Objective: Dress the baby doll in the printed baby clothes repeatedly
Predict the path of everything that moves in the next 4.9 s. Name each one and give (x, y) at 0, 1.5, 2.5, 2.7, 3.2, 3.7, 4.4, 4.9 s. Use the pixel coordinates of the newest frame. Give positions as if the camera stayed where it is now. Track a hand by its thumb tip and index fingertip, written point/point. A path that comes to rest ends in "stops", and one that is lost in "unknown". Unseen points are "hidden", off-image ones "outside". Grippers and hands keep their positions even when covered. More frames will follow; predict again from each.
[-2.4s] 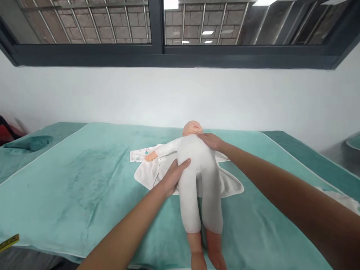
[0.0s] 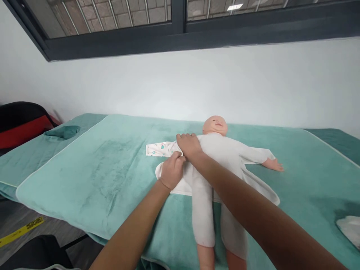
baby doll with white cloth body: (218, 164) (211, 164) (211, 165) (211, 165) (211, 165) (209, 162) (205, 163) (194, 161)
printed baby shirt: (188, 171) (203, 164) (197, 166) (196, 165) (199, 166) (197, 163) (226, 176) (218, 173)
left hand: (181, 161)/(186, 161) (202, 151)/(204, 154) (190, 195)/(193, 195) (182, 203)/(190, 193) (200, 153)/(197, 146) (197, 138)/(197, 133) (238, 148)/(242, 140) (224, 142)/(232, 143)
right hand: (182, 146)/(180, 142) (227, 152)/(227, 154) (227, 151)/(227, 153) (227, 152)/(226, 153) (227, 152)/(228, 153) (227, 154)/(226, 151) (223, 158)/(217, 149) (234, 160)/(234, 158)

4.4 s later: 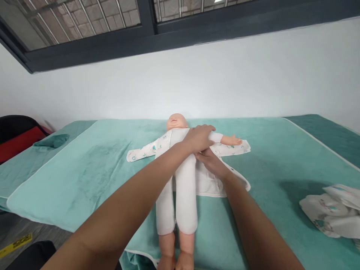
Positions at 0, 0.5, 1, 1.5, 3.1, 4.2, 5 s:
baby doll with white cloth body: (181, 159) (171, 158) (167, 154) (176, 157) (168, 165) (165, 170) (165, 170)
printed baby shirt: (200, 169) (201, 167) (200, 165) (199, 157) (155, 161) (140, 200) (140, 200)
printed baby pants: (333, 212) (333, 212) (333, 212) (333, 212) (333, 212) outside (172, 208)
left hand: (210, 141)/(214, 134) (198, 138)/(206, 137) (197, 143)/(200, 137) (193, 135)/(197, 135) (166, 145)/(165, 143) (156, 182)/(161, 173) (149, 213)/(141, 171)
right hand: (194, 152)/(191, 144) (212, 153)/(212, 152) (217, 140)/(220, 144) (208, 154)/(205, 138) (193, 151)/(199, 158) (335, 224)/(327, 216) (159, 185)/(170, 183)

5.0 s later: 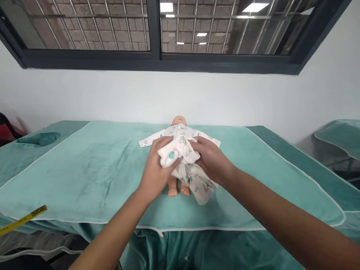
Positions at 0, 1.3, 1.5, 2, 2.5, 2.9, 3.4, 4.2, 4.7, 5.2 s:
printed baby pants: (186, 165) (178, 174) (198, 171) (189, 186) (178, 176) (176, 177) (177, 220) (186, 192) (188, 183) (186, 181)
left hand: (181, 157)/(173, 139) (164, 128)/(166, 127) (172, 136)/(170, 138) (189, 163)/(186, 161) (175, 145)/(180, 145) (172, 165)/(175, 159) (182, 199)/(185, 195) (194, 180)/(196, 171) (186, 160)/(185, 155) (176, 158)/(173, 159)
right hand: (187, 142)/(188, 145) (207, 114)/(208, 126) (207, 116)/(211, 134) (193, 129)/(184, 132) (183, 164)/(177, 165) (187, 163)/(178, 162) (186, 214)/(177, 209) (199, 176)/(195, 174) (199, 160)/(196, 160) (198, 163)/(195, 160)

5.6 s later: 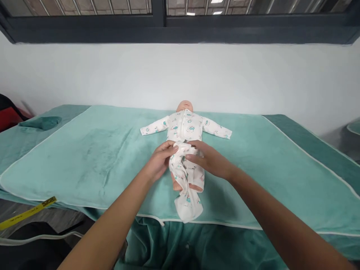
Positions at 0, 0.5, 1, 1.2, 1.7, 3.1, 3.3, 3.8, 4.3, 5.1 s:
printed baby pants: (187, 176) (185, 172) (179, 174) (179, 173) (185, 175) (179, 176) (181, 171) (179, 168) (179, 168) (181, 172)
left hand: (180, 148)/(178, 150) (179, 150)/(181, 150) (178, 152)/(182, 154) (174, 146)/(179, 143) (182, 161)/(185, 162) (166, 153)/(164, 159) (168, 145)/(165, 153) (165, 135)/(163, 147) (165, 141)/(165, 139) (179, 149)/(178, 141)
right hand: (188, 157)/(186, 149) (186, 145)/(183, 142) (176, 152)/(173, 150) (175, 149)/(172, 149) (176, 153)/(173, 151) (178, 163)/(175, 158) (180, 157)/(178, 155) (181, 148)/(180, 151) (183, 151)/(183, 145) (190, 137)/(193, 143)

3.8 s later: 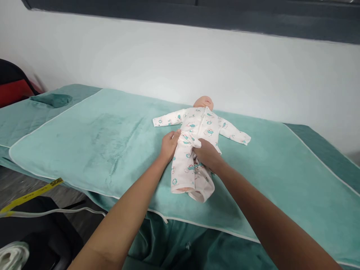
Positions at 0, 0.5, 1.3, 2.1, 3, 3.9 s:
printed baby pants: (191, 168) (192, 168) (193, 172) (193, 169) (192, 180) (192, 163)
left hand: (180, 131)/(176, 142) (180, 137)/(180, 135) (193, 147)/(192, 138) (175, 141)/(177, 140) (188, 168)/(188, 166) (187, 131)/(181, 133)
right hand: (195, 147)/(193, 149) (200, 151)/(201, 144) (208, 136)/(210, 144) (214, 150)/(213, 151) (207, 177)/(207, 177) (215, 149)/(216, 134)

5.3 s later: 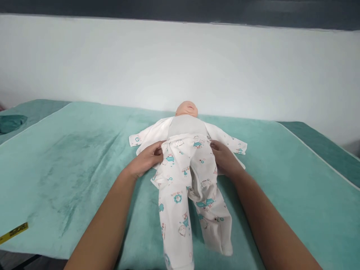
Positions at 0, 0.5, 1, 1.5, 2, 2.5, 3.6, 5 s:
printed baby pants: (188, 187) (188, 190) (188, 191) (188, 192) (196, 193) (190, 190) (191, 182) (191, 180)
left hand: (168, 159)/(170, 152) (165, 154)/(165, 153) (164, 145)/(158, 152) (168, 160)/(166, 154) (171, 147)/(162, 149) (168, 144)/(168, 143) (169, 130)/(171, 127) (170, 148)/(174, 142)
right hand: (205, 150)/(205, 147) (210, 151)/(212, 151) (211, 151)/(209, 147) (205, 151)/(202, 148) (200, 147)/(199, 138) (200, 149)/(194, 142) (206, 132)/(203, 131) (204, 141)/(201, 144)

